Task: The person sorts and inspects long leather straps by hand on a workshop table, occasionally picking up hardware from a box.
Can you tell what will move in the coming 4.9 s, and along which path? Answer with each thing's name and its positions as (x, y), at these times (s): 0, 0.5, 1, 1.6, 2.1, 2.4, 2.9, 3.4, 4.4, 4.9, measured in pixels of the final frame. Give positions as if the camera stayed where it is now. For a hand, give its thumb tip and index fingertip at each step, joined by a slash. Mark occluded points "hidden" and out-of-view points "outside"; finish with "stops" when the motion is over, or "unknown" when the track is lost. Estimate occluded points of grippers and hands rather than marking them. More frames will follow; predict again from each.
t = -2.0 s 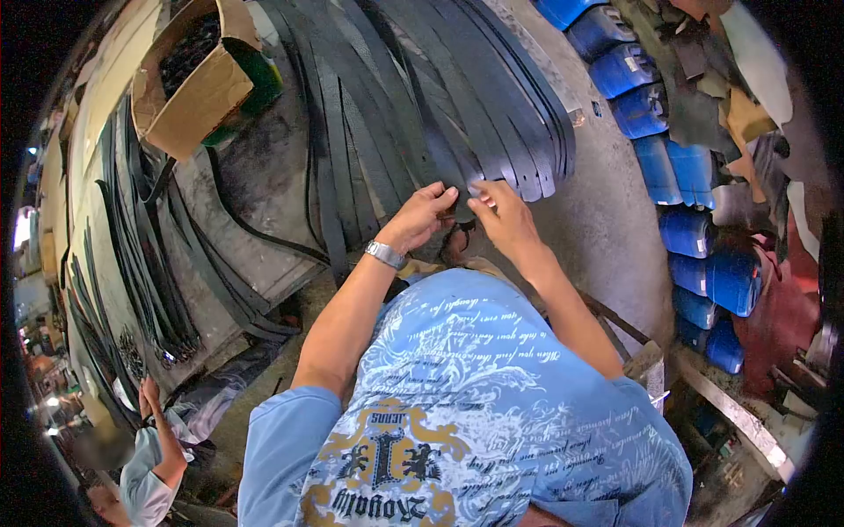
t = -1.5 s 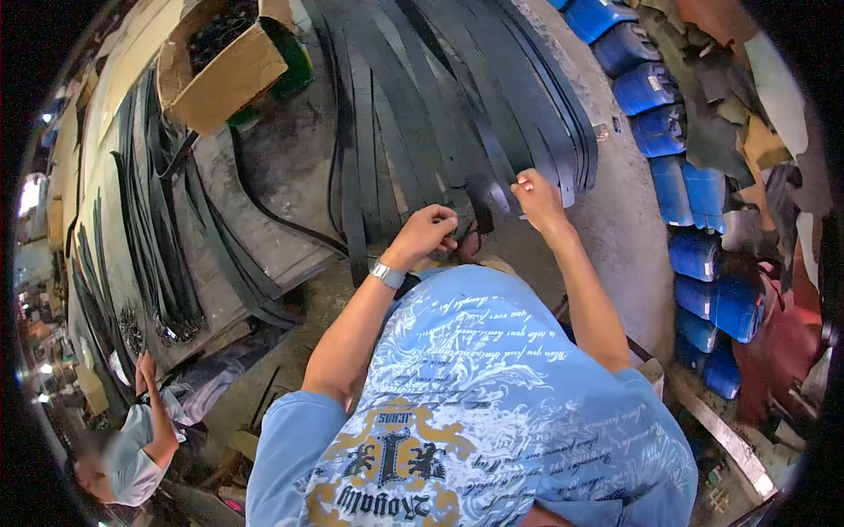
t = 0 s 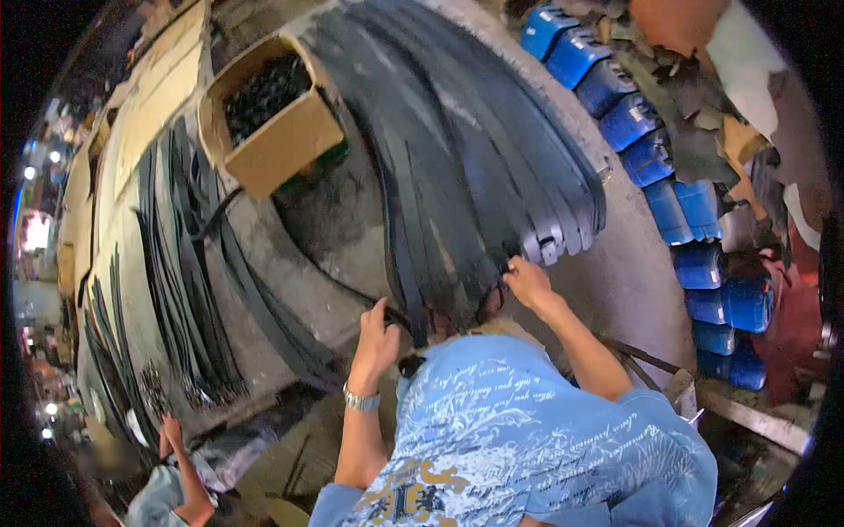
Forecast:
long black leather strap: hidden (462, 166) (500, 197) (508, 180) (478, 95) (420, 52) (426, 118) (426, 118) hidden hidden
long black leather strap: hidden hidden hidden hidden hidden hidden hidden hidden (475, 119) (527, 124)
left hand: (391, 321)/(382, 301) (487, 239)/(484, 243) (477, 148)/(495, 159) (514, 173)/(523, 191) (513, 258)/(508, 265) (445, 210)/(449, 220) (419, 185)/(402, 190) (503, 207)/(477, 214) (506, 128)/(503, 131) (495, 75)/(497, 82)
right hand: (504, 276)/(512, 269) (521, 272)/(525, 263) (613, 372)/(616, 369) (538, 185)/(525, 189) (477, 13)/(472, 3) outside (494, 186)/(492, 176) (490, 187)/(488, 171) (516, 179)/(508, 161) (634, 274)/(636, 276)

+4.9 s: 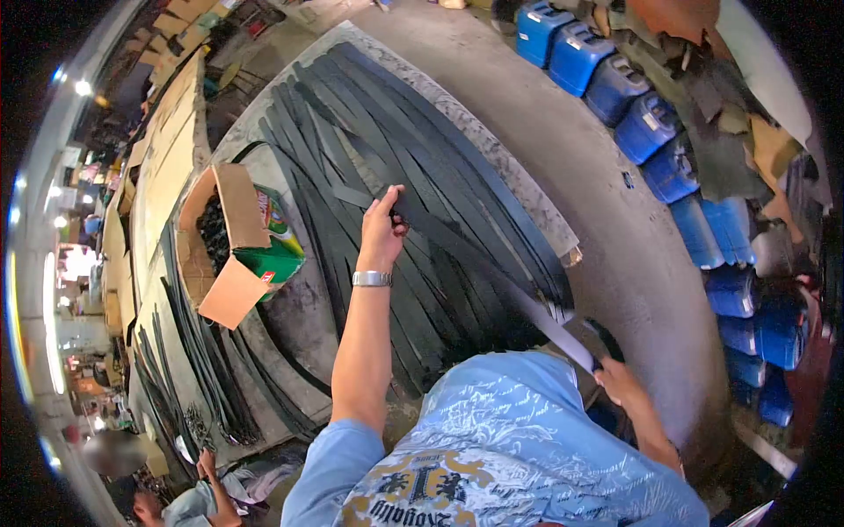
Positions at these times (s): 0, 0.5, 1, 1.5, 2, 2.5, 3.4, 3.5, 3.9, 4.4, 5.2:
long black leather strap: (442, 235) (438, 191) (436, 181) (441, 174) (434, 166) (456, 190) hidden hidden hidden hidden hidden
long black leather strap: hidden hidden hidden hidden hidden hidden (376, 241) (380, 260) (412, 279) (303, 259) (312, 290)
left hand: (391, 188)/(399, 191) (315, 79)/(322, 105) (377, 186)/(380, 190) (380, 179)/(381, 189) (484, 249)/(487, 260) (446, 279)/(434, 253) (415, 361)/(413, 354) (411, 374)/(407, 368) (410, 488)/(408, 495) (342, 410)/(339, 420) (201, 314)/(199, 306)
right hand: (595, 376)/(602, 375) (584, 371)/(585, 364) (554, 318)/(556, 305) (542, 307)/(546, 292) (501, 269)/(503, 246) (528, 273)/(535, 249) (409, 285)/(396, 284) (395, 278)/(384, 278) (378, 146)/(387, 124) (217, 134)/(227, 76) (435, 298)/(439, 263)

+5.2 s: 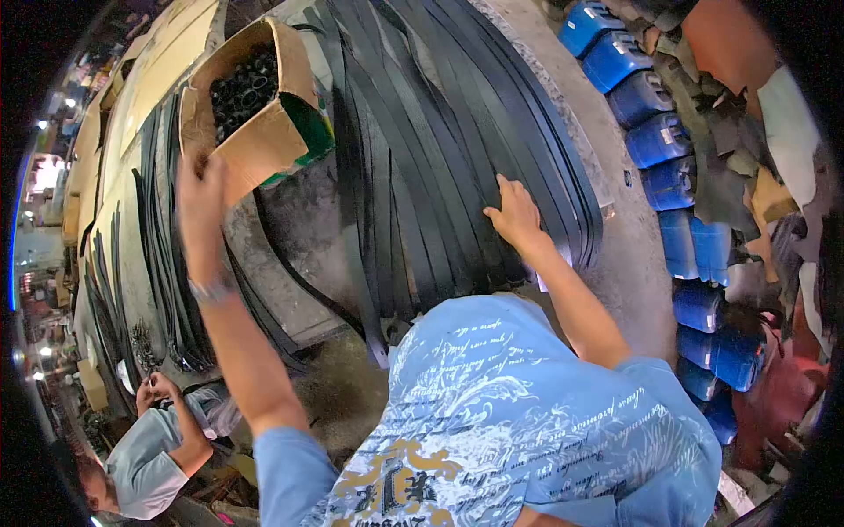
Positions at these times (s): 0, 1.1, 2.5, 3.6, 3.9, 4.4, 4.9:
long black leather strap: hidden hidden (505, 166) (523, 125) (505, 115) stops
long black leather strap: hidden hidden hidden hidden hidden (458, 146) (484, 159)
left hand: (218, 154)/(213, 148) (507, 244)/(498, 239) (526, 175)/(528, 176) (485, 84)/(479, 77) (480, 225)/(480, 208) (462, 230)/(466, 214) (496, 180)/(503, 182)
right hand: (489, 210)/(502, 176) (505, 205)/(511, 195) (558, 280)/(570, 253) (567, 258)/(581, 237) (562, 259)/(577, 229) (492, 204)/(500, 186) (547, 264)/(548, 249)

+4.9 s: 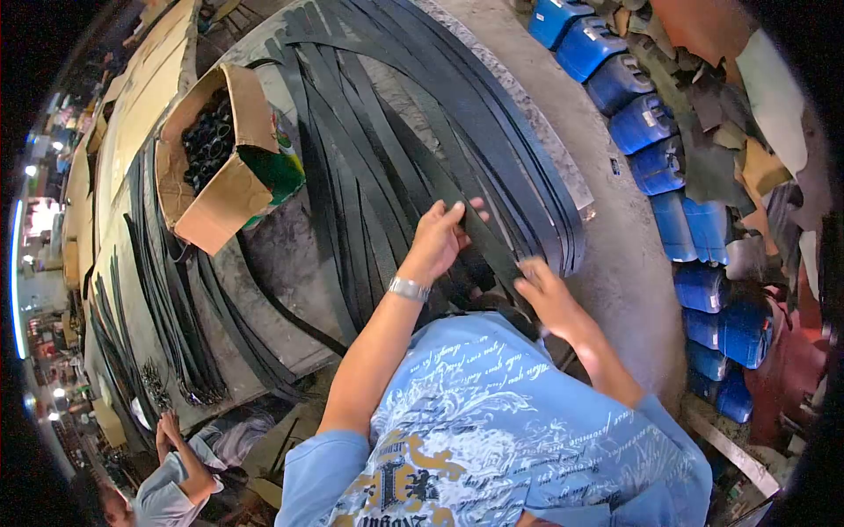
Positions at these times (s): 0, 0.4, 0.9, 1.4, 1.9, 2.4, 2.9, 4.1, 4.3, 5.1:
long black leather strap: (442, 184) (482, 220) (520, 137) (514, 123) (494, 98) stops
left hand: (458, 203)/(466, 203) (463, 184)/(465, 176) (472, 7)/outside (453, 115)/(435, 91) (460, 204)/(457, 184) (549, 179)/(559, 155) (549, 187)/(556, 160) (420, 273)/(400, 256) (401, 282)/(382, 268) (387, 280)/(372, 271)
right hand: (519, 282)/(520, 266) (587, 383)/(592, 376) (592, 362)/(594, 357) (572, 216)/(577, 194) (568, 182)/(565, 164) (551, 179)/(564, 148) (566, 234)/(581, 202) (461, 253)/(452, 224) (426, 279)/(411, 258) (420, 279)/(406, 261)

